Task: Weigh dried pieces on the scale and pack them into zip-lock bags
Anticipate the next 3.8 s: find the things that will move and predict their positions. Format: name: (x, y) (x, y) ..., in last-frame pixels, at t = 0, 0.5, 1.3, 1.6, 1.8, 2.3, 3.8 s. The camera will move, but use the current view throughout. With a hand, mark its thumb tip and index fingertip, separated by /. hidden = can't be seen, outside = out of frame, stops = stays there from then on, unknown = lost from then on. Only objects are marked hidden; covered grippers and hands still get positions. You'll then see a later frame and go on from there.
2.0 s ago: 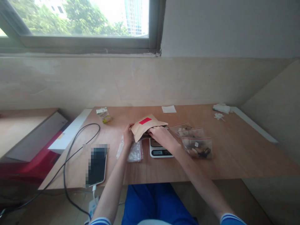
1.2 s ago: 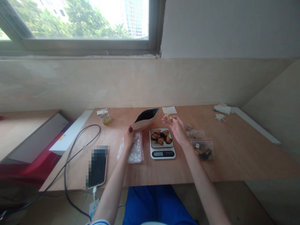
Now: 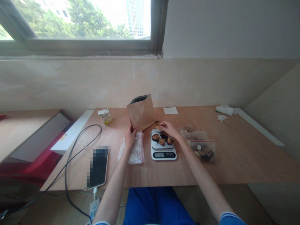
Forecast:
small tan dried piece: (157, 123) (157, 123) (157, 123) (157, 123) (157, 123) (157, 123) (165, 129)
left hand: (137, 127)/(136, 128) (135, 128)/(132, 123) (131, 139)/(135, 138) (143, 153)/(144, 144) (143, 152)/(144, 146) stops
right hand: (159, 126)/(159, 127) (165, 126)/(162, 126) (142, 161)/(135, 154) (150, 165)/(142, 164) (149, 171)/(141, 171) (163, 120)/(159, 118) (165, 131)/(167, 130)

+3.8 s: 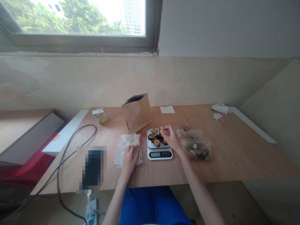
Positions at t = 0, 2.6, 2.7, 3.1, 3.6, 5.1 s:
brown paper pouch with red label: (137, 112) (145, 128) (144, 127) (142, 119) (134, 112) (134, 112)
left hand: (138, 150)/(139, 147) (131, 131)/(133, 126) (131, 132)/(133, 126) (132, 131)/(132, 127) (126, 128)/(123, 125) (137, 142)/(136, 147)
right hand: (161, 130)/(164, 130) (143, 134)/(138, 131) (145, 136)/(141, 135) (158, 126)/(164, 125) (166, 133)/(166, 133) (156, 126)/(157, 127)

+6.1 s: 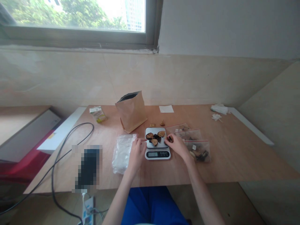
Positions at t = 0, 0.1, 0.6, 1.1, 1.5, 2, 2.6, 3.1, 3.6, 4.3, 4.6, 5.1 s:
clear zip-lock bag with red strip: hidden hidden (127, 150) (127, 150) (127, 148) (130, 152) (140, 141) (130, 144) (130, 147) (130, 149) (132, 147) (135, 142)
small brown dried piece: (162, 123) (162, 123) (162, 123) (162, 123) (162, 123) (162, 123) (162, 123) (162, 123) (162, 123) (152, 130) stops
left hand: (145, 143)/(146, 141) (142, 145)/(144, 143) (129, 155)/(131, 150) (131, 157)/(132, 149) (133, 156)/(133, 149) (131, 152)/(129, 146) (140, 146)/(139, 137) (117, 140)/(117, 141) (115, 146)/(116, 146) (117, 148)/(118, 145) (119, 147)/(120, 146) (123, 143)/(124, 141)
right hand: (166, 139)/(167, 140) (170, 139)/(171, 140) (170, 137)/(172, 138) (164, 137)/(167, 138) (175, 134)/(174, 134) (173, 137)/(171, 136) (139, 141)/(141, 143) (156, 125)/(153, 129) (161, 124)/(160, 123) (166, 129)/(162, 128) (179, 153)/(174, 153) (179, 158)/(174, 159)

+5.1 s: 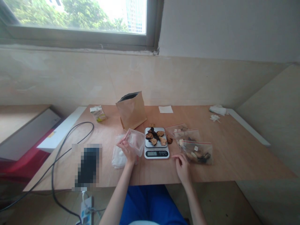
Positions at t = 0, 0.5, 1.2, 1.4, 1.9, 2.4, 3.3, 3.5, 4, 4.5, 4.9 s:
clear zip-lock bag with red strip: (135, 141) (135, 141) (143, 141) (143, 141) (143, 142) (136, 140) (135, 140) (134, 140) (137, 140) stops
pale tan dried slice: (163, 141) (163, 141) (163, 140) (163, 140) hidden hidden (163, 142) (163, 141) (157, 130) hidden hidden
left hand: (123, 142)/(124, 140) (124, 141)/(125, 140) (143, 139)/(142, 134) (141, 139)/(141, 135) (144, 142)/(143, 131) (129, 140)/(129, 133) (126, 140)/(125, 133) (127, 140)/(126, 134) (130, 140)/(129, 133) stops
right hand: (177, 158)/(173, 158) (172, 147)/(170, 143) (162, 142)/(161, 137) (162, 142)/(162, 138) (154, 143)/(145, 143) (154, 135)/(145, 133) (168, 145)/(166, 141) (162, 142)/(163, 138) (157, 133)/(156, 129) (154, 144)/(150, 140) (155, 143)/(152, 140)

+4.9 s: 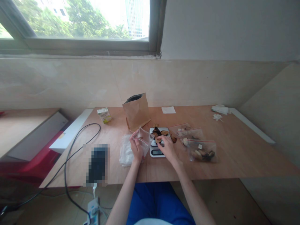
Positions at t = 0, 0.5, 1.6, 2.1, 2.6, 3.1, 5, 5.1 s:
clear zip-lock bag with red strip: (142, 141) (143, 140) (143, 140) (143, 141) (143, 142) (143, 141) (157, 141) (158, 141)
round tan dried slice: (158, 141) (148, 136) hidden hidden hidden hidden hidden hidden
dark-rimmed brown dried slice: (154, 135) hidden (154, 134) (146, 128) hidden hidden hidden hidden
left hand: (136, 139)/(136, 133) (135, 139)/(135, 133) (135, 139)/(135, 133) (135, 139)/(135, 133) (136, 139)/(136, 133) (136, 139)/(136, 133) (139, 134)/(140, 139) unknown
right hand: (160, 142)/(157, 139) (150, 135)/(146, 134) (153, 137)/(151, 132) (147, 129)/(144, 127) (145, 136)/(141, 135) (159, 136)/(159, 131) (166, 138)/(166, 129) (169, 138)/(169, 128)

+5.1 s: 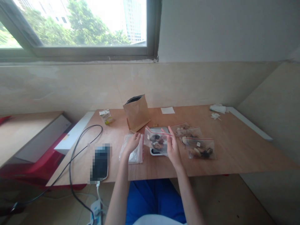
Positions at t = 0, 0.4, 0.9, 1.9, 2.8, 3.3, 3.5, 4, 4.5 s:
clear zip-lock bag with red strip: (157, 139) (164, 144) (155, 140) (158, 146) (159, 147) (157, 146) (158, 147) (161, 146) (161, 147)
right hand: (168, 136)/(168, 126) (178, 134)/(177, 136) (178, 135)/(175, 136) (175, 136)/(169, 139) (178, 137)/(171, 141) (171, 139)/(170, 139) stops

